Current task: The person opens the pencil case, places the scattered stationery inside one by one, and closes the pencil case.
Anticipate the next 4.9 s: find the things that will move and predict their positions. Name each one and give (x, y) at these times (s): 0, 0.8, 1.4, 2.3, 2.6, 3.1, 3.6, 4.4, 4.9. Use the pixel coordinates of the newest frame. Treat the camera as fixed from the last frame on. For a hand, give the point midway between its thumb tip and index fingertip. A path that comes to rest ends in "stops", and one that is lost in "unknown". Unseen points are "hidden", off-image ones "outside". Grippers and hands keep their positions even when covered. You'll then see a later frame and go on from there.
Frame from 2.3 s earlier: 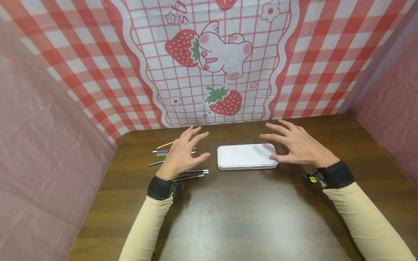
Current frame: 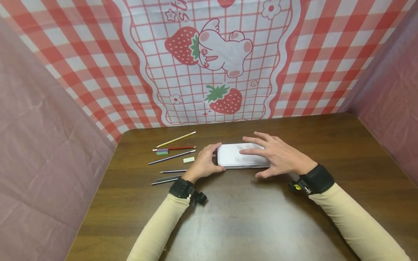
right hand: (252, 164) (249, 164) (244, 161) stops

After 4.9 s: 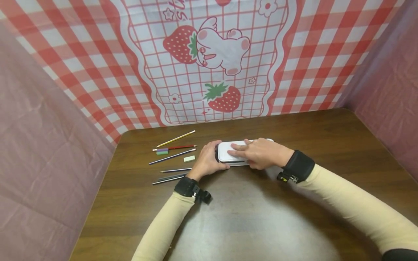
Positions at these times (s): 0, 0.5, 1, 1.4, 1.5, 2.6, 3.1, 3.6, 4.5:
white pencil case: (246, 152) (247, 151) (246, 148) (246, 146) stops
right hand: (243, 157) (246, 143) (248, 131) (246, 127) (245, 126) (243, 125) (245, 123) (269, 120) (273, 142)

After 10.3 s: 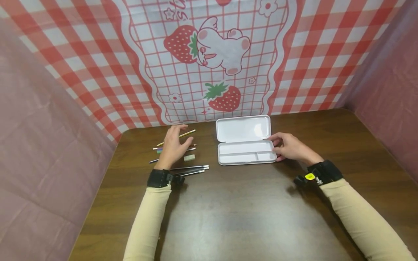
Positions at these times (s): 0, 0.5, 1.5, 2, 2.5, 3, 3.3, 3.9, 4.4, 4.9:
left hand: (194, 133) (175, 134) (171, 138) (172, 140) (172, 142) stops

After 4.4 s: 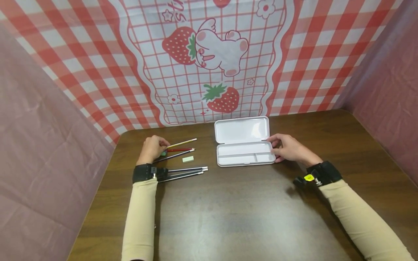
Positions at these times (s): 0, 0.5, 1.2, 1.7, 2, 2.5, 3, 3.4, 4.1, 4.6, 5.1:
yellow pencil: (177, 144) (176, 144) (175, 143) (175, 143) (175, 140) (174, 133) (175, 130) (178, 126) (189, 129) (196, 132) (208, 136)
left hand: (172, 146) (171, 146) (171, 146) (171, 145) (171, 142) (170, 137) (170, 134) (172, 131) (181, 133) (189, 135) (200, 138)

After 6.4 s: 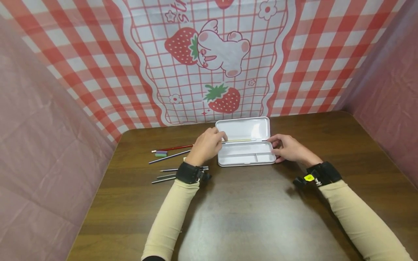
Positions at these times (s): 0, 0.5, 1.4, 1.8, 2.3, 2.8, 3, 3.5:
yellow pencil: (236, 141) (241, 145) (247, 151) stops
left hand: (226, 141) (231, 144) (240, 148) (242, 149) stops

